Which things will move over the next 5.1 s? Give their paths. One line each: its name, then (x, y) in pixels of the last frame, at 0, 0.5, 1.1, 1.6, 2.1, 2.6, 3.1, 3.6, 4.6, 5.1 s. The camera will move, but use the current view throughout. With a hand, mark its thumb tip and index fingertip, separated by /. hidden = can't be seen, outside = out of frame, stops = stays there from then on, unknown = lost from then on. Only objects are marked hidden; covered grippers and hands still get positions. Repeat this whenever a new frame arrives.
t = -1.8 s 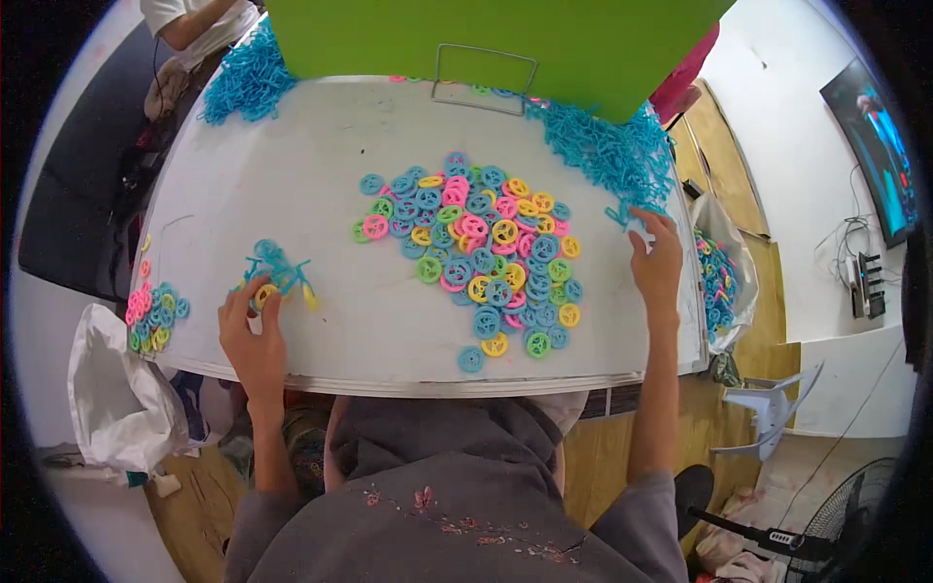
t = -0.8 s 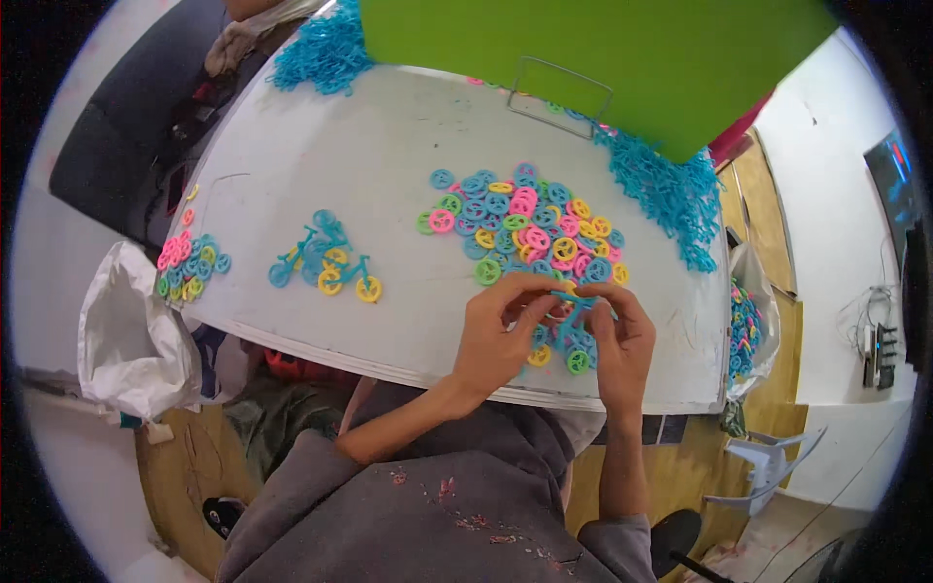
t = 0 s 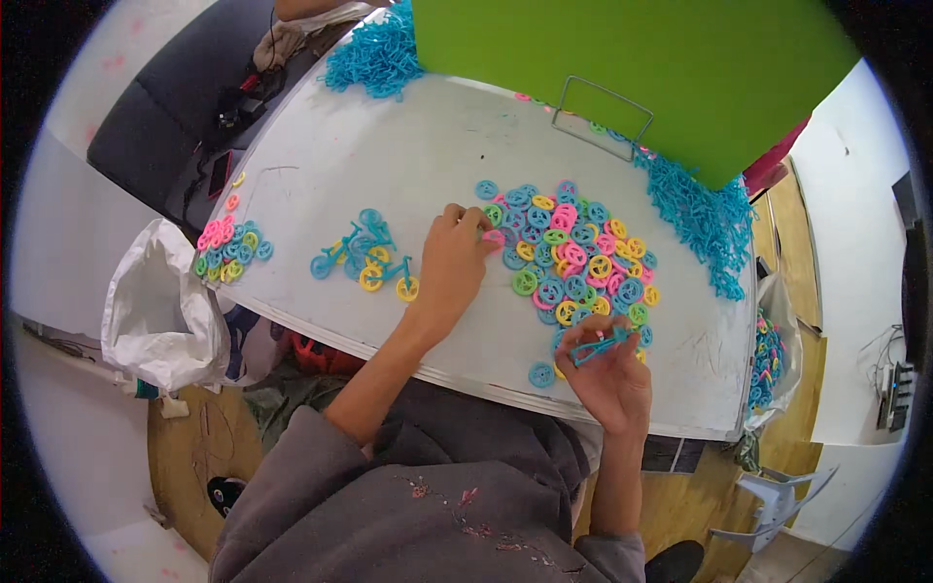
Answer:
blue toy bicycle frame: (599, 347) (589, 325) (578, 325) (584, 321) (583, 318) (587, 332) (586, 336) (559, 343) (606, 319) (598, 323)
pink toy wheel: (493, 239) (549, 312) (548, 318) (565, 317) (557, 312) (552, 312) (561, 333) (542, 311) hidden hidden
left hand: (491, 237)/(485, 221) (548, 310)/(547, 304) (545, 314)/(544, 314) (555, 312)/(561, 304) (551, 308)/(551, 298) (541, 306)/(547, 303) (544, 329)/(550, 314) (544, 325)/(550, 297) (573, 295)/(570, 295) (567, 292)/(563, 296)
right hand: (639, 339)/(622, 323) (574, 330)/(580, 317) (561, 335)/(572, 318) (576, 326)/(583, 319) (575, 321)/(575, 323) (572, 320)/(576, 312) (579, 337)/(581, 332) (567, 372)/(577, 327) (607, 324)/(611, 310) (604, 331)/(606, 316)

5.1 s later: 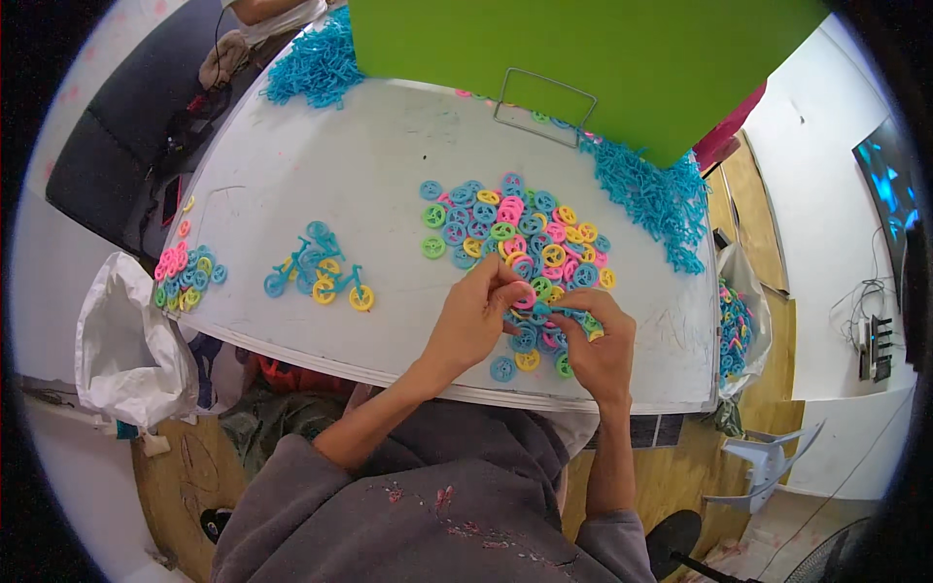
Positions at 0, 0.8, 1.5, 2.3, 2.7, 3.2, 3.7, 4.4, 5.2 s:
blue toy bicycle frame: (555, 312) (545, 318) (548, 303) (549, 297) (550, 306) (529, 314) (353, 272) (335, 277) (335, 277)
pink toy wheel: hidden hidden hidden (545, 329) (537, 330) (526, 330) (377, 292) (350, 292) (350, 292)
pink toy wheel: (522, 294) (512, 298) (519, 297) (529, 290) (522, 297) (492, 311) (331, 273) (312, 278) (312, 278)
left hand: (521, 284)/(518, 289) (512, 284)/(512, 289) (500, 290)/(518, 286) (513, 290)/(523, 277) (509, 291)/(524, 272) (493, 321)/(498, 296) (333, 279)/(325, 261) (512, 351)/(521, 321) (497, 330)/(507, 314)
right hand: (563, 319)/(563, 304) (554, 321)/(554, 308) (546, 314)/(552, 300) (555, 297)/(548, 293) (555, 315)/(563, 300) (525, 328)/(539, 308) (600, 281)/(597, 270) (570, 325)/(571, 309) (667, 233)/(672, 233)

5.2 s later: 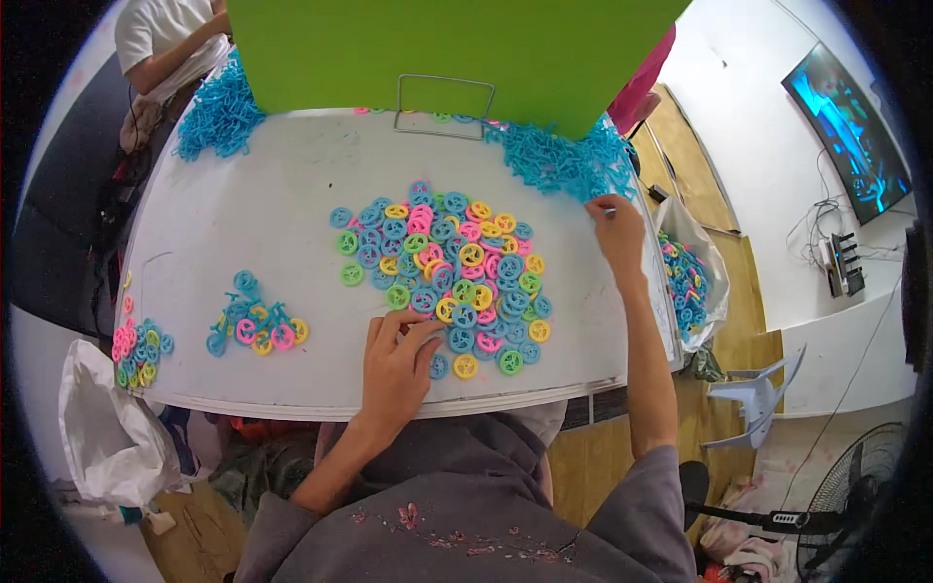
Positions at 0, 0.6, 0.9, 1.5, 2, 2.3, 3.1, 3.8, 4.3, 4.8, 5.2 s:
blue toy bicycle frame: (601, 206) (588, 220) (494, 305) (510, 295) (508, 303) (483, 312) (470, 313) (465, 317) (463, 315) (456, 342) (486, 319)
blue toy wheel: hidden hidden hidden hidden (425, 307) (447, 311) (442, 311) (446, 311) (446, 309) (451, 327) (461, 320)
left hand: (433, 341)/(438, 324) (449, 324)/(440, 278) (482, 313)/(480, 282) (422, 310)/(418, 289) (424, 310)/(421, 290) (439, 315)/(440, 301) (433, 309)/(438, 300) (440, 313)/(445, 289) (439, 315)/(447, 294) (444, 317)/(451, 304) (425, 356)/(421, 341)
right hand: (593, 204)/(599, 203) (598, 217)/(586, 216) (523, 306)/(509, 301) (501, 308)/(500, 285) (512, 299)/(511, 283) (481, 314)/(483, 307) (465, 317)/(466, 298) (475, 322)/(476, 307) (466, 325)/(471, 313) (472, 353)/(462, 326) (490, 334)/(488, 310)

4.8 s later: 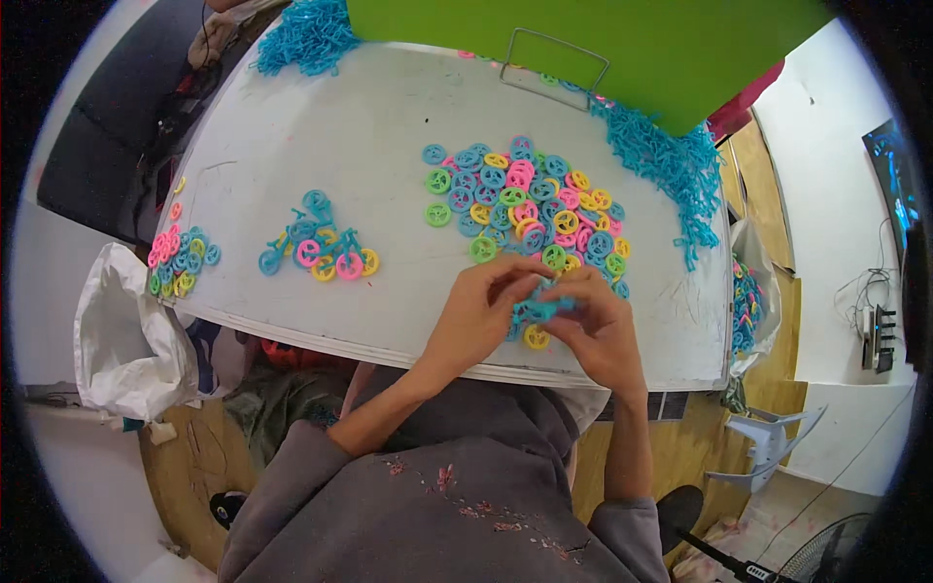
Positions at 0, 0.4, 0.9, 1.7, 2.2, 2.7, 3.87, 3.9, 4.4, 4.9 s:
blue toy bicycle frame: (542, 308) (577, 291) (557, 319) (553, 293) (547, 294) (524, 294) (342, 246) stops
blue toy wheel: (541, 291) (551, 286) hidden hidden hidden hidden (360, 270) stops
blue toy wheel: (509, 329) (499, 320) (515, 298) (525, 295) (518, 287) (491, 284) (320, 250) stops
blue toy bicycle frame: hidden hidden hidden hidden hidden hidden (613, 312) (608, 315) (606, 306) (571, 303)
pink toy wheel: hidden (499, 272) (499, 272) (499, 272) (499, 272) (499, 272) (499, 272) (499, 272) (503, 275) (538, 298)
left hand: (531, 280)/(539, 268) (496, 315)/(497, 299) (508, 295)/(503, 290) (501, 280)/(517, 271) (500, 278)/(510, 271) (485, 290)/(497, 270) (577, 316)/(598, 284) (575, 319)/(597, 290) (500, 294)/(512, 261) (528, 289)/(530, 282)
right hand: (549, 323)/(546, 293) (568, 308)/(574, 283) (551, 322)/(544, 304) (538, 304)/(535, 291) (541, 297)/(547, 288) (543, 314)/(545, 291) (629, 327)/(627, 322) (619, 336)/(619, 330) (596, 308)/(587, 300) (556, 309)/(562, 291)

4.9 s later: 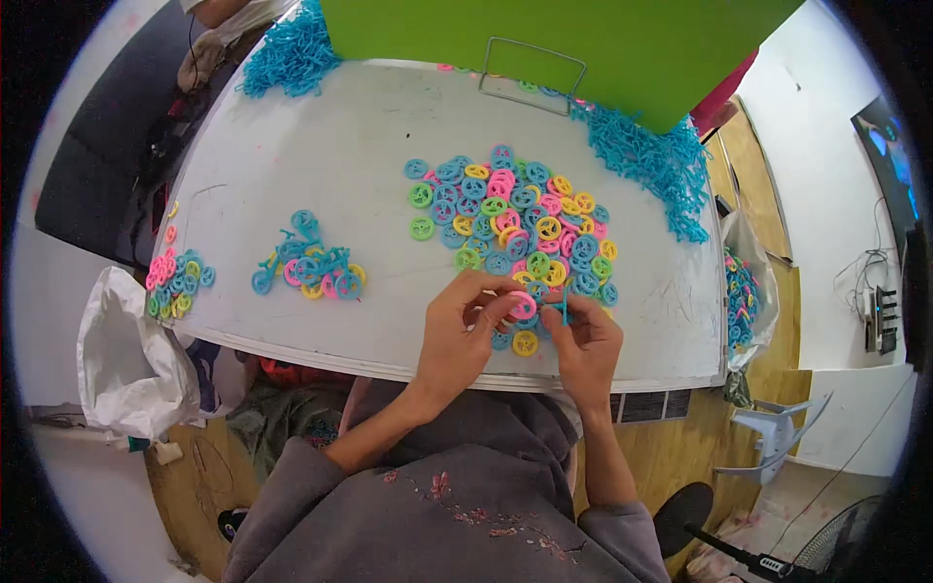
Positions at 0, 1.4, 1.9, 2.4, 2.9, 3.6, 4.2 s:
blue toy bicycle frame: (557, 308) (538, 302) (538, 297) (543, 302) (553, 320) (598, 298) (596, 291)
pink toy wheel: (520, 305) (519, 292) (512, 291) (517, 285) (520, 305) hidden hidden
left hand: (512, 296)/(514, 290) (506, 288)/(512, 283) (501, 286)/(502, 283) (503, 282)/(510, 279) (528, 307)/(529, 295) (547, 254)/(547, 238) (543, 244)/(544, 229)
right hand: (542, 315)/(547, 296) (537, 305)/(543, 291) (526, 298)/(527, 294) (535, 303)/(540, 290) (545, 324)/(549, 310) (587, 313)/(599, 295) (584, 298)/(594, 284)

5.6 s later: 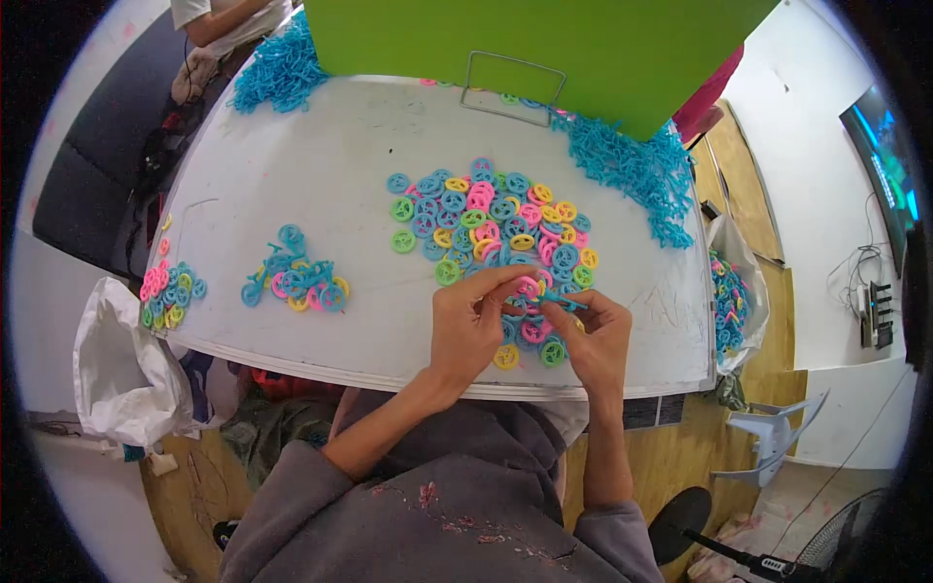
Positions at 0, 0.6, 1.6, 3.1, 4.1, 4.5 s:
blue toy bicycle frame: (555, 300) (557, 296) (457, 306) (347, 271) stops
pink toy wheel: hidden hidden (469, 331) (364, 277) stops
pink toy wheel: (526, 287) (536, 287) (421, 306) (332, 297) stops
blue toy bicycle frame: hidden hidden hidden (555, 313) (529, 310) (531, 302)
left hand: (512, 281)/(532, 268) (494, 292)/(530, 272) (430, 310)/(430, 283) (521, 317)/(543, 290) (502, 301)/(504, 315) (446, 272)/(440, 255)
right hand: (544, 307)/(549, 299) (548, 301)/(542, 295) (491, 337)/(497, 311) (541, 334)/(551, 299) (519, 323)/(530, 300) (520, 314)/(522, 296)

